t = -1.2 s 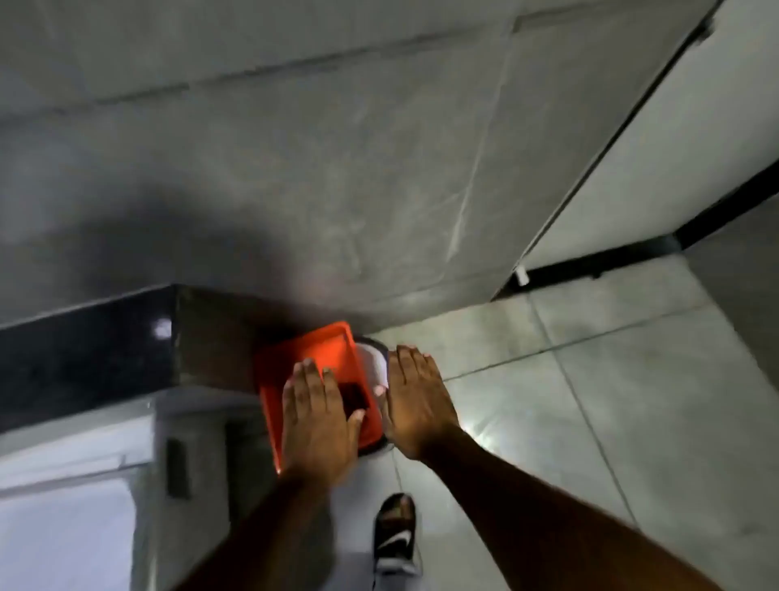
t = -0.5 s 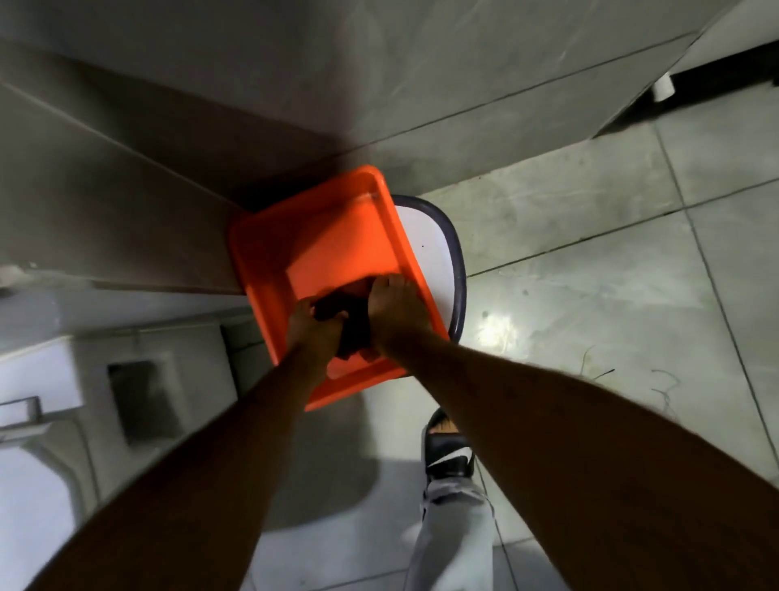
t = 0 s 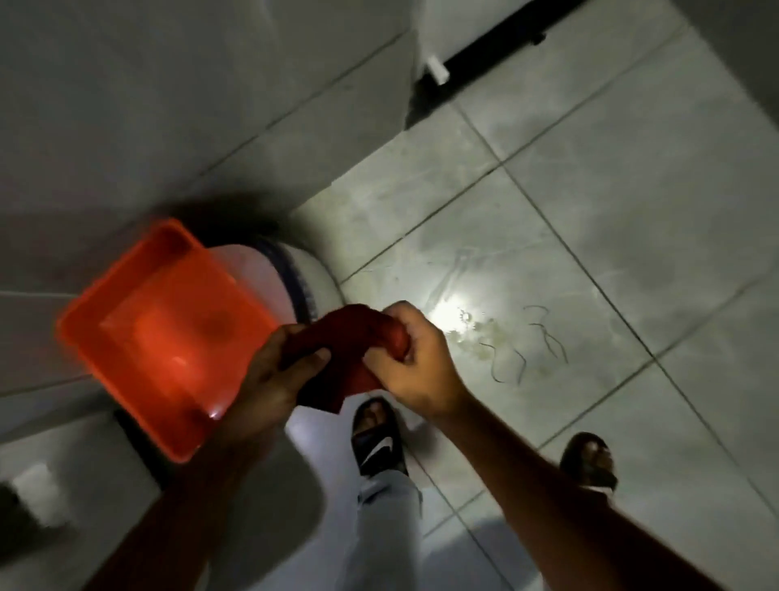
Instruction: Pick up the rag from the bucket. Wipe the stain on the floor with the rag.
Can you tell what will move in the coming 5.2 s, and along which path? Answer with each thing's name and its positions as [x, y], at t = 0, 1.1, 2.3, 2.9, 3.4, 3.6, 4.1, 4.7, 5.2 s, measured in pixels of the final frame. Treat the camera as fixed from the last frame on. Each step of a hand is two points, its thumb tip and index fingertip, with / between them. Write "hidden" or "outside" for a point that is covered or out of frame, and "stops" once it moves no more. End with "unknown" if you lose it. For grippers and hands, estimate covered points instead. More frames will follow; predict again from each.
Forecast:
dark red rag: [346, 351] [554, 369] [514, 353] [485, 353] [509, 361] [609, 310] [505, 268] [491, 351] [529, 374]
left hand: [326, 355]/[320, 335] [454, 390]/[431, 341] [449, 389]/[415, 329] stops
right hand: [364, 351]/[373, 333] [538, 385]/[558, 356] [518, 389]/[504, 360] [502, 383]/[484, 364] [531, 388]/[512, 373] [580, 323]/[598, 297] [488, 300]/[494, 269] [484, 389]/[481, 354] [516, 389]/[521, 367]

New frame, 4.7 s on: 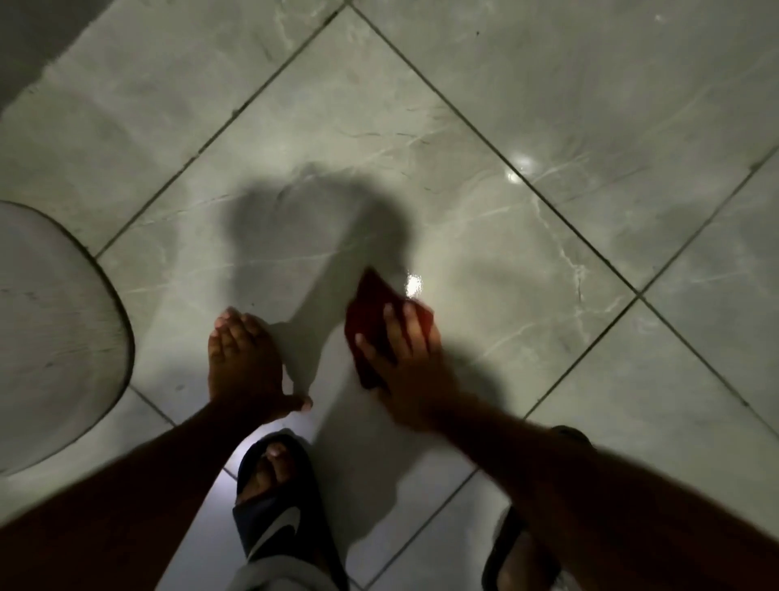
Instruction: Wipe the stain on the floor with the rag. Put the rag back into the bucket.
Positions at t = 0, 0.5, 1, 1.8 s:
dark red rag: [385, 327] [450, 354] [57, 445] outside
left hand: [316, 405]/[241, 314] [314, 405]/[243, 317] [36, 513]/[91, 418] outside
right hand: [375, 392]/[364, 335] [427, 383]/[434, 344] outside/[111, 372] outside

